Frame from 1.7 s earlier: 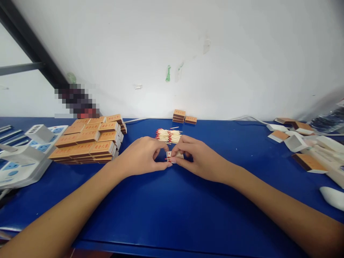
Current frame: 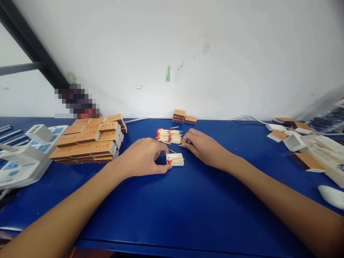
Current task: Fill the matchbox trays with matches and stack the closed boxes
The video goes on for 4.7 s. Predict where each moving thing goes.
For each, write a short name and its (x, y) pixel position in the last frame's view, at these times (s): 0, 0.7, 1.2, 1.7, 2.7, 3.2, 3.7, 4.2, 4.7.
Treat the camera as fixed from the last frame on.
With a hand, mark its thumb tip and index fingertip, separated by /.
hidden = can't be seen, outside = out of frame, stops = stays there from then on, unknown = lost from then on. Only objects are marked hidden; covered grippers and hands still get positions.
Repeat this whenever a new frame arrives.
white matchbox tray: (175, 160) (177, 168) (176, 167) (175, 160) (174, 157) stops
red-tipped match: (172, 150) (176, 154) (186, 151) (183, 152) (175, 155) hidden hidden hidden hidden
red-tipped match: hidden hidden hidden hidden hidden (175, 143) (175, 143) (174, 151) hidden
left hand: (169, 166)/(166, 159) (170, 176)/(168, 169) (171, 174)/(167, 167) (170, 168)/(167, 161) (169, 163)/(166, 157) (169, 164)/(165, 157) stops
right hand: (183, 143)/(185, 145) (179, 151)/(174, 153) (186, 143)/(187, 148) (187, 151)/(189, 152) (181, 155)/(183, 158) (181, 144)/(178, 145) (181, 145)/(180, 147) (181, 147)/(182, 149) (181, 144)/(179, 144)

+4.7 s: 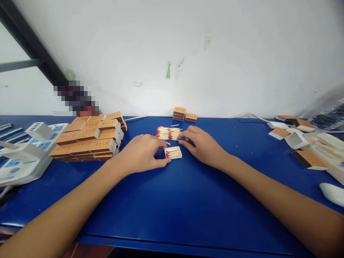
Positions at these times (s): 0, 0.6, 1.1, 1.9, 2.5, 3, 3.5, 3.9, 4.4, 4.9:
red-tipped match: hidden hidden (175, 139) (172, 149) hidden hidden hidden hidden hidden hidden
red-tipped match: hidden hidden hidden hidden (175, 142) (178, 145) (179, 145) (171, 148) hidden hidden
right hand: (181, 141)/(179, 141) (181, 143)/(182, 146) (181, 142)/(178, 141) (179, 146)/(180, 149) (181, 141)/(178, 140) (182, 141)/(182, 144) (183, 142)/(184, 145) (177, 145)/(177, 149) (180, 140)/(178, 141) (181, 142)/(183, 143)

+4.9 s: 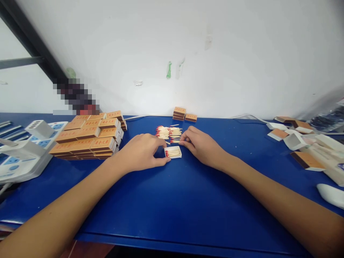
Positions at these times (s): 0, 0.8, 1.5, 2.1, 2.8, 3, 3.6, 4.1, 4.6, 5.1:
red-tipped match: hidden hidden hidden (175, 142) (171, 147) hidden hidden hidden hidden hidden
red-tipped match: hidden hidden hidden hidden hidden hidden (178, 140) (181, 138) (175, 147) hidden
right hand: (181, 141)/(183, 143) (180, 143)/(180, 144) (184, 140)/(184, 144) (182, 141)/(179, 140) (179, 145)/(179, 149) (183, 138)/(182, 138) (184, 139)/(186, 141) (187, 136)/(188, 139) (182, 143)/(183, 146) (183, 142)/(182, 142)

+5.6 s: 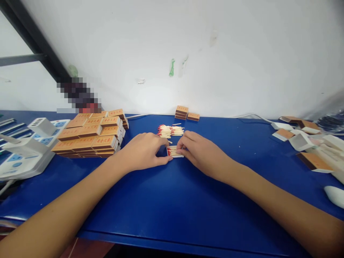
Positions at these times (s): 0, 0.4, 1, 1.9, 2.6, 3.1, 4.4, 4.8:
red-tipped match: hidden (175, 136) (173, 148) (175, 151) hidden hidden hidden hidden
right hand: (179, 147)/(181, 150) (182, 138)/(178, 138) (180, 146)/(181, 150) (181, 147)/(181, 149) (178, 149)/(181, 151) (177, 150)/(178, 152) (178, 144)/(180, 147) (172, 140)/(176, 144)

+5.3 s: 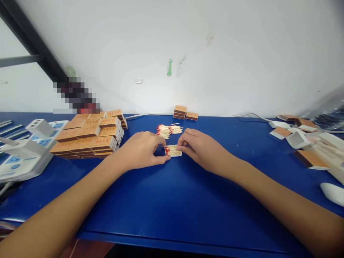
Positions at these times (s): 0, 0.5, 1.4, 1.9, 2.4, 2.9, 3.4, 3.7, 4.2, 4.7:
white matchbox tray: (173, 150) (174, 151) (176, 152) (176, 154) (174, 143) (174, 144) (176, 143) (176, 142) (177, 143) (182, 139)
orange matchbox sleeve: (192, 115) (192, 115) (192, 115) (194, 118) (195, 139) (190, 142) (192, 141) (193, 140) (196, 141) (204, 135)
left hand: (168, 157)/(164, 152) (169, 157)/(164, 153) (170, 158)/(165, 154) (171, 159)/(169, 152) (172, 150)/(167, 144) (172, 150)/(169, 144) (174, 150)/(172, 142) (174, 149)/(171, 140) (175, 152)/(171, 139) (181, 148)/(175, 134)
right hand: (179, 146)/(182, 149) (179, 145)/(186, 147) (189, 128)/(191, 128) (197, 121)/(199, 120) (206, 143)/(201, 134) (193, 150)/(189, 140) (194, 149)/(189, 139) (195, 150)/(187, 137) (197, 149)/(184, 135) (205, 134)/(193, 122)

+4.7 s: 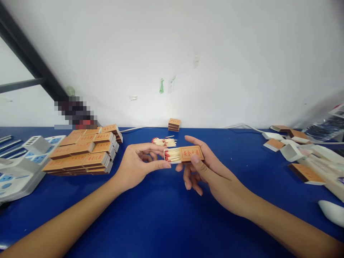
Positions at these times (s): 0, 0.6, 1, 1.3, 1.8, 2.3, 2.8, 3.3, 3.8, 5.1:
orange matchbox sleeve: (191, 153) (177, 178) (176, 162) (179, 161) (122, 144) (87, 142) (92, 140) (98, 135) (100, 136) (100, 136)
left hand: (172, 165)/(167, 150) (181, 201)/(171, 173) (175, 175)/(170, 166) (173, 170)/(173, 146) (120, 153)/(118, 140) (98, 148)/(98, 133) (100, 148)/(106, 139) (115, 133)/(118, 125) (127, 127)/(122, 131) (164, 135)/(164, 137)
right hand: (192, 153)/(184, 138) (182, 174)/(166, 160) (186, 164)/(173, 166) (184, 159)/(184, 180) (188, 160)/(192, 176) (197, 148)/(198, 163) (199, 146)/(201, 162) (199, 144)/(203, 159) (200, 142)/(204, 157) (243, 126)/(243, 128)

